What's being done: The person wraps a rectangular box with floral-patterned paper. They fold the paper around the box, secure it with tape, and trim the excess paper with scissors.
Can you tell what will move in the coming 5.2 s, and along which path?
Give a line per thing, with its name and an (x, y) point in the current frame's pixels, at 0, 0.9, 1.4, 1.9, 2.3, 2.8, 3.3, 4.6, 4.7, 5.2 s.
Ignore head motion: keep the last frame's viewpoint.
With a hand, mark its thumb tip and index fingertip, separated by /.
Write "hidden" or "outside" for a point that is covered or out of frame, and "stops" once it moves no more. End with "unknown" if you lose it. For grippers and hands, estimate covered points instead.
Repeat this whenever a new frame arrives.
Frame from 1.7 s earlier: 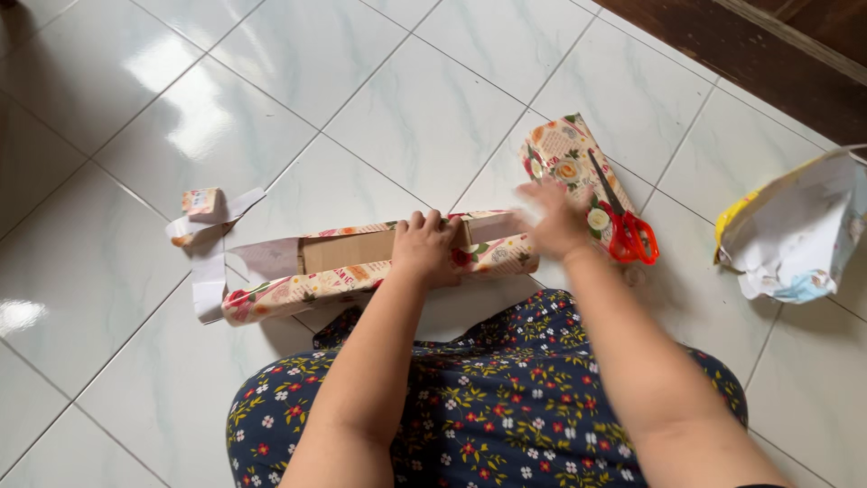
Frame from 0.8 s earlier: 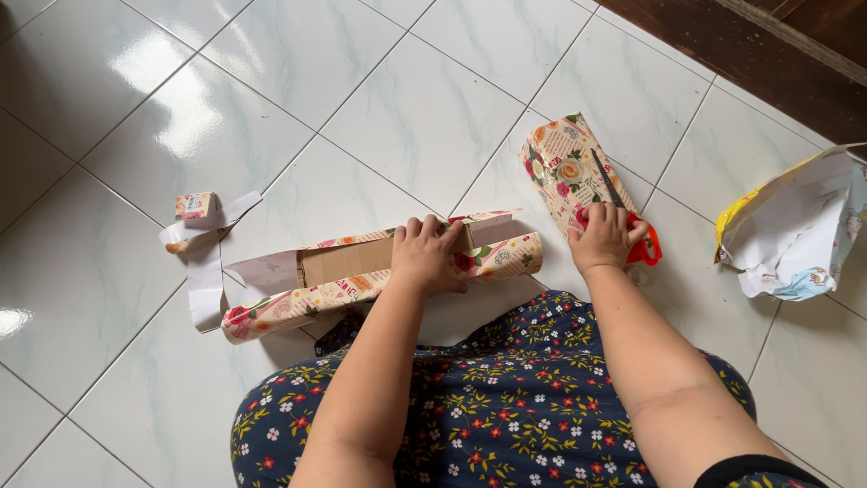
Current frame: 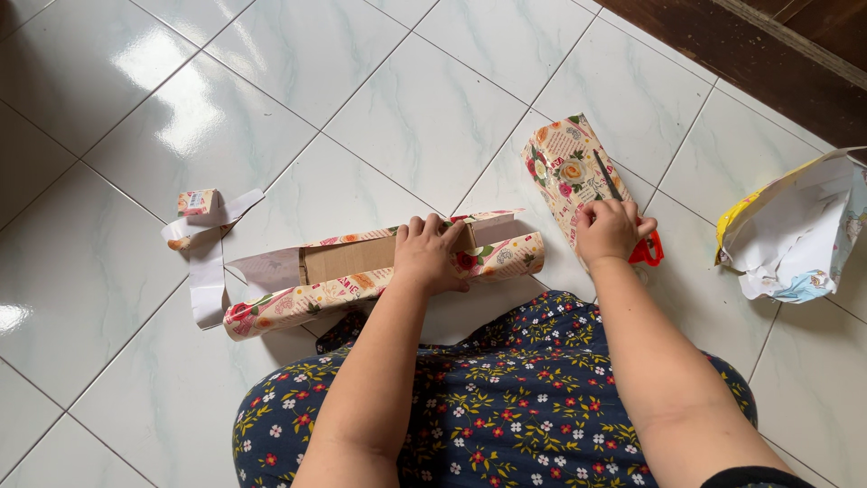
long cardboard box in floral wrapping paper: (385, 263) (383, 265) (386, 265) (386, 264) (386, 264) (386, 264) (384, 263) (410, 242) stops
left hand: (463, 294)/(460, 222) (462, 295)/(459, 223) (464, 295)/(460, 224) (463, 295)/(461, 222) (462, 295)/(459, 225) (462, 295)/(458, 227) (462, 293)/(448, 226) (358, 316)/(335, 231) (356, 309)/(330, 234) (309, 260)/(316, 256)
right hand: (583, 214)/(583, 219) (599, 203)/(598, 207) (485, 218)/(486, 218) (467, 211)/(471, 213) (468, 224)/(470, 223) (471, 241)/(465, 225) (461, 272)/(467, 245) (387, 308)/(357, 221) (383, 308)/(352, 225) (382, 300)/(328, 252)

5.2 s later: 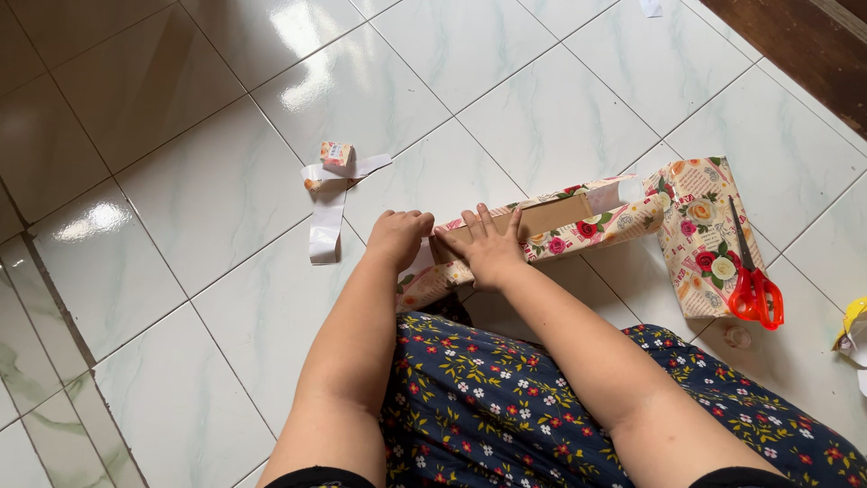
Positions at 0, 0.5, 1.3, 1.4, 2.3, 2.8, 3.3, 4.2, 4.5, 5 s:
long cardboard box in floral wrapping paper: (522, 235) (519, 232) (517, 226) (513, 225) (515, 228) (515, 229) (514, 231) (513, 230) (514, 226) (517, 217)
left hand: (419, 232)/(426, 231) (442, 245)/(424, 253) (432, 229)/(424, 233) (430, 228)/(423, 231) (432, 229)/(425, 232) (431, 229)/(427, 231) (430, 232)/(423, 233) (431, 231)/(425, 234) (430, 227)/(429, 227) (434, 221)/(431, 225)
right hand: (477, 287)/(439, 230) (473, 262)/(435, 232) (472, 246)/(440, 217) (478, 268)/(445, 222) (684, 258)/(707, 247) (701, 248)/(700, 259) (700, 251)/(704, 259) (718, 248)/(720, 249) (674, 220)/(678, 219) (443, 216)/(445, 216)

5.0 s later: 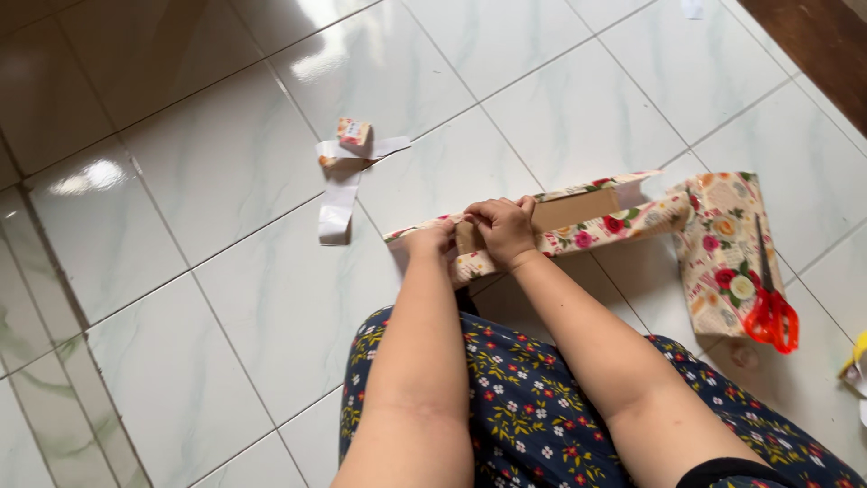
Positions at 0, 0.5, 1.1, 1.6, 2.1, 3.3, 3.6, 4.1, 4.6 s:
long cardboard box in floral wrapping paper: (538, 224) (536, 222) (536, 221) (534, 220) (530, 228) (539, 242) (546, 246) (544, 237) (527, 234)
left hand: (450, 219)/(445, 223) (453, 216)/(448, 225) (451, 219)/(446, 226) (449, 217)/(447, 224) (438, 224)/(431, 227) (486, 266)/(498, 229) (520, 299)/(540, 258) (529, 295)/(552, 244) (521, 276)/(521, 245)
right hand: (466, 216)/(468, 216) (465, 217)/(459, 215) (467, 224)/(460, 224) (459, 248)/(455, 214) (514, 274)/(513, 221) (587, 312)/(592, 249) (584, 315)/(594, 248) (600, 292)/(621, 234) (577, 301)/(591, 249)

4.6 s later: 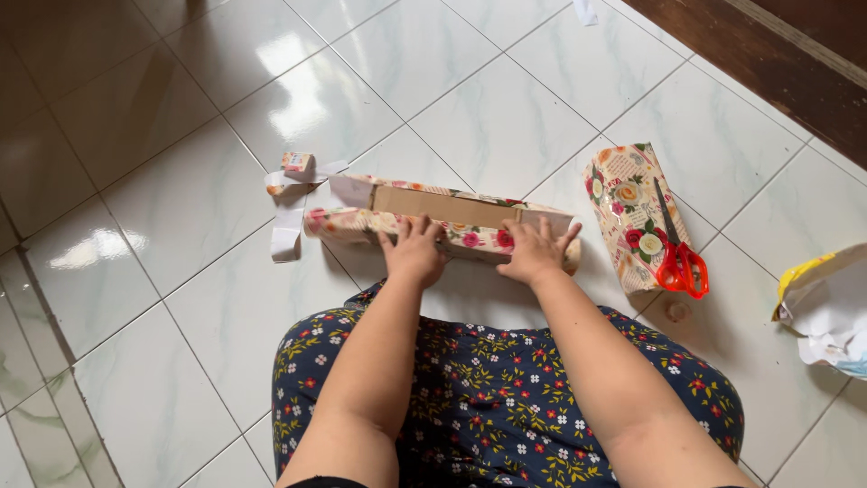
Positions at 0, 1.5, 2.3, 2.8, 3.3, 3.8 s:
long cardboard box in floral wrapping paper: (444, 218) (450, 239) (435, 231) (442, 242) stops
wide floral paper strip with barcode: (290, 201) (297, 211) (292, 184) (445, 224) (452, 237) (446, 227)
left hand: (439, 255)/(439, 229) (312, 269)/(308, 241) (293, 192)/(288, 191) (405, 199)/(400, 196) (365, 225)/(360, 224) (355, 222)/(341, 213)
right hand: (499, 273)/(506, 226) (506, 268)/(489, 227) (475, 268)/(478, 217) (489, 239)/(483, 231) (531, 226)/(534, 212) (526, 213)/(526, 210)

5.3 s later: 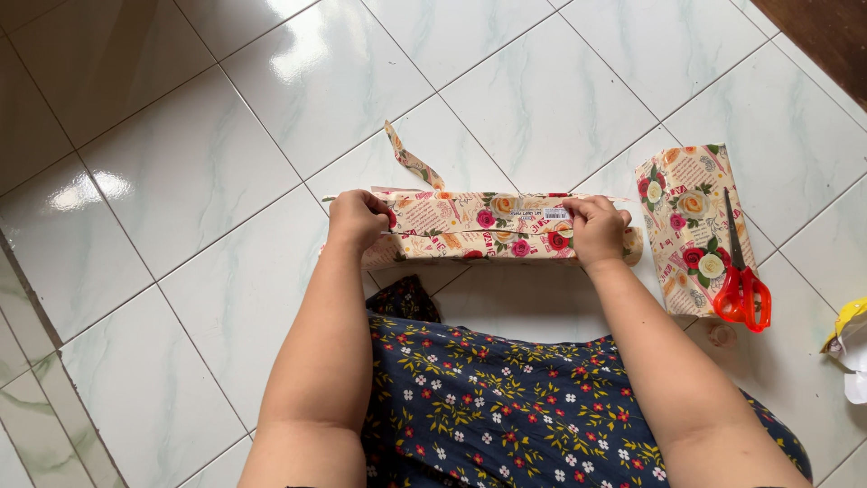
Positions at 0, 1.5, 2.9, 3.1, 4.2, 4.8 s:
wide floral paper strip with barcode: (475, 213) (477, 211) (500, 247) (535, 235) (490, 213) (490, 212)
left hand: (385, 222)/(388, 217) (406, 218)/(382, 212) (471, 241)/(483, 214) (541, 260)/(511, 175) (404, 213)/(383, 196) (403, 211)/(383, 198)
right hand: (576, 210)/(565, 205) (569, 209)/(565, 208) (528, 254)/(521, 186) (538, 225)/(529, 191) (586, 214)/(604, 202) (585, 213)/(607, 204)

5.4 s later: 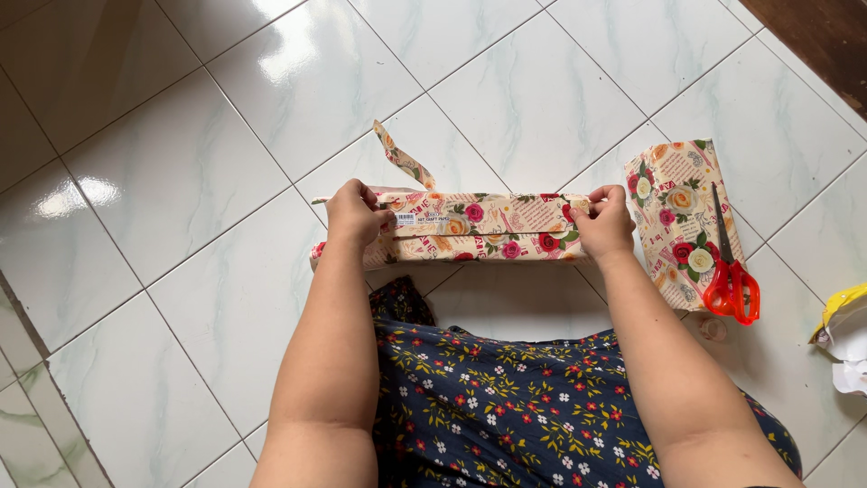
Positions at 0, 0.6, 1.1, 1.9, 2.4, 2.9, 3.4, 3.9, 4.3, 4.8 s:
left hand: (392, 216)/(371, 206) (390, 219)/(370, 207) (390, 218)/(372, 207) (386, 216)/(369, 206) (386, 216)/(369, 207) (386, 218)/(370, 209) (384, 218)/(366, 206) (381, 219)/(369, 192) (483, 244)/(492, 210) (478, 245)/(488, 220)
right hand: (573, 211)/(597, 199) (570, 210)/(563, 211) (570, 210)/(560, 211) (543, 220)/(570, 199) (543, 222)/(564, 204) (543, 221)/(540, 215) (531, 223)/(535, 215) (528, 229)/(503, 217) (519, 230)/(499, 214) (651, 209)/(664, 197)

